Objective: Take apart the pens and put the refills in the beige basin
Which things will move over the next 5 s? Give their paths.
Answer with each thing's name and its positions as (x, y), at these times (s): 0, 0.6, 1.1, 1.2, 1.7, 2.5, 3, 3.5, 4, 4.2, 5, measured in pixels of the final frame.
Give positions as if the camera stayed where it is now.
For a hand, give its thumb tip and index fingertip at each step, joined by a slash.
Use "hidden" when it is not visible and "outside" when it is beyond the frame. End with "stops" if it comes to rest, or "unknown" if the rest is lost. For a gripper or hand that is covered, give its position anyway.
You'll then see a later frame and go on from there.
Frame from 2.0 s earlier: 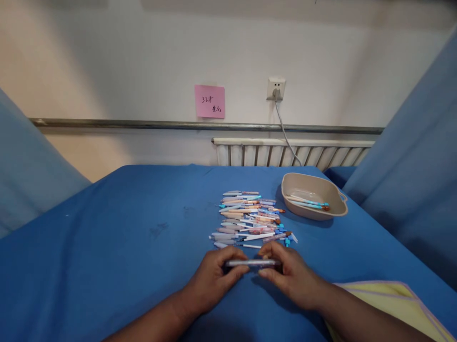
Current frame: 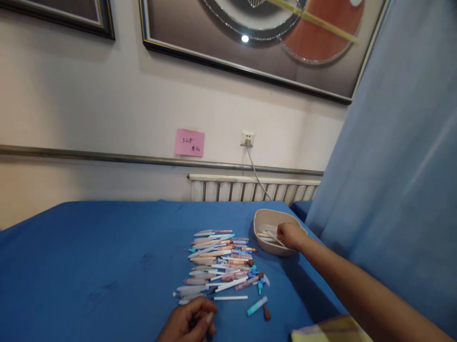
frosted pen barrel: hidden hidden hidden hidden hidden (201, 320) (207, 327) (204, 305) (202, 303) (205, 307) (208, 313)
right hand: (276, 233)/(278, 231) (279, 233)/(278, 237) (274, 232)/(275, 231) (270, 233)/(272, 232) (270, 230)/(273, 230) (246, 310)/(240, 308) (245, 310)/(238, 308) (249, 303)/(243, 306) (248, 288)/(248, 301) (248, 289)/(248, 302) (247, 294)/(245, 307)

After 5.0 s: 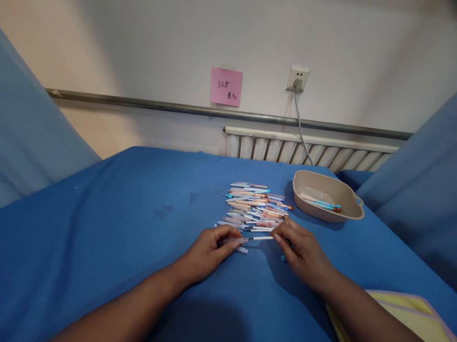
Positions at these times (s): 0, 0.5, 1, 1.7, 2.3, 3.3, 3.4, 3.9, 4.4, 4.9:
white pen refill: (265, 238) (268, 233) (264, 229) (257, 239) (258, 240) (257, 242) (257, 242) (256, 247) (257, 258) (259, 252)
frosted pen barrel: (239, 241) (238, 237) (224, 230) hidden hidden (225, 245) (225, 245) (230, 254) (236, 265) (229, 246)
left hand: (244, 243)/(245, 245) (242, 238)/(242, 239) (230, 235)/(232, 234) (222, 237)/(226, 240) (222, 236)/(225, 240) (225, 246)/(230, 246) (226, 246)/(231, 246) (234, 251)/(235, 252) (240, 261)/(242, 259) (238, 251)/(241, 242)
right hand: (278, 236)/(275, 246) (282, 233)/(279, 242) (276, 235)/(274, 239) (268, 242)/(268, 246) (268, 243)/(267, 245) (269, 243)/(267, 248) (269, 244)/(268, 249) (267, 249)/(264, 253) (264, 266)/(248, 253) (264, 258)/(251, 253)

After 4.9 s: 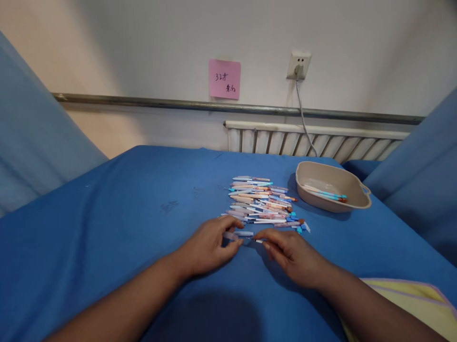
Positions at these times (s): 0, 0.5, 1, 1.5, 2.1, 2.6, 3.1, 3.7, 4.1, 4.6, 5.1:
white pen refill: (261, 242) (261, 242) (261, 245) (261, 248) (261, 248) (266, 255) (263, 237) (259, 232) (261, 239) (260, 238) (255, 250)
frosted pen barrel: (231, 237) (241, 236) (244, 243) (247, 247) (246, 247) (251, 260) (250, 248) (244, 242) (243, 246) (243, 245) (248, 251)
turquoise pen top: hidden hidden hidden hidden hidden hidden (296, 242) (283, 224) (282, 230) (283, 230) (273, 244)
left hand: (240, 242)/(243, 233) (242, 241)/(244, 245) (245, 247)/(250, 245) (245, 250)/(252, 248) (246, 252)/(253, 251) (265, 267)/(270, 271) (264, 253)/(267, 253) (257, 245)/(261, 245) (256, 250)/(262, 254) (254, 249)/(260, 253) (257, 259)/(260, 267)
right hand: (266, 248)/(253, 243) (267, 246)/(256, 243) (267, 250)/(256, 248) (269, 252)/(256, 252) (268, 253)/(256, 254) (272, 237)/(260, 230) (296, 216)/(291, 215) (288, 230)/(284, 226) (284, 230)/(278, 233) (281, 233)/(278, 231) (270, 249)/(269, 239)

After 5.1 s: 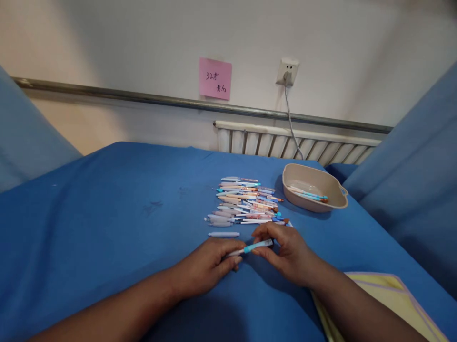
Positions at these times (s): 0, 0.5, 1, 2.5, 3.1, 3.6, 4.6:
white pen refill: (240, 252) (238, 258) (236, 248) (236, 252) (248, 237) (246, 245) (246, 224)
frosted pen barrel: (233, 254) (233, 259) (225, 249) (228, 252) (227, 243) (229, 248) (223, 230)
turquoise pen top: (258, 246) (256, 254) (256, 244) (255, 250) (267, 233) (260, 240) (281, 209)
left hand: (242, 261)/(245, 269) (248, 266)/(248, 274) (239, 255)/(242, 252) (243, 258)/(248, 256) (238, 245)/(239, 250) (239, 247)/(245, 248) (232, 229)/(233, 230)
right hand: (255, 251)/(254, 240) (248, 260)/(253, 255) (254, 251)/(252, 248) (254, 257)/(251, 252) (262, 238)/(262, 241) (261, 243)/(257, 244) (282, 204)/(279, 214)

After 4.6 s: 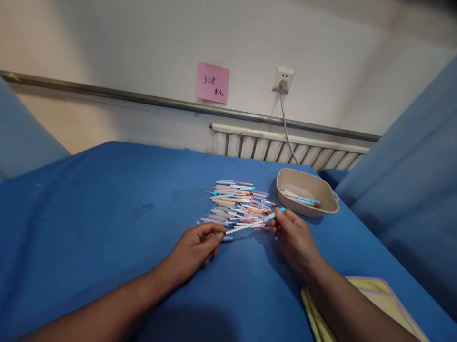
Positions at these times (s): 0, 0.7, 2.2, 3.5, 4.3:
white pen refill: (239, 229) (230, 257) (232, 260) (243, 244) (235, 229)
frosted pen barrel: (216, 235) (221, 258) (225, 261) (220, 246) (221, 235)
turquoise pen top: (274, 215) (250, 250) hidden hidden (269, 246)
left hand: (225, 234)/(226, 235) (237, 261)/(241, 252) (238, 271)/(241, 242) (228, 244)/(226, 248) (228, 232)/(217, 241)
right hand: (276, 210)/(273, 220) (241, 255)/(244, 257) (239, 257)/(245, 272) (258, 242)/(264, 250) (275, 226)/(275, 232)

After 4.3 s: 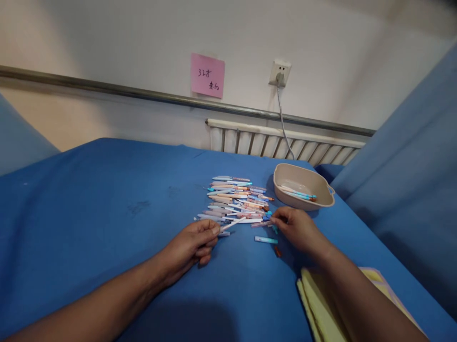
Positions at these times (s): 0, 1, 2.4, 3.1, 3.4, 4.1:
white pen refill: (231, 224) (243, 237) (241, 230) (234, 221) (232, 219) (223, 210)
frosted pen barrel: (217, 231) (218, 241) (219, 235) (218, 228) (217, 226) (210, 221)
white pen refill: (250, 220) (250, 220) (250, 220) (250, 220) (248, 226) (248, 231)
left hand: (224, 228)/(214, 237) (228, 241)/(226, 244) (228, 236)/(227, 243) (224, 227)/(218, 236) (222, 225)/(217, 235) (215, 219)/(216, 225)
right hand: (271, 221)/(271, 227) (262, 227)/(257, 225) (271, 218)/(266, 216) (264, 228)/(262, 227) stops

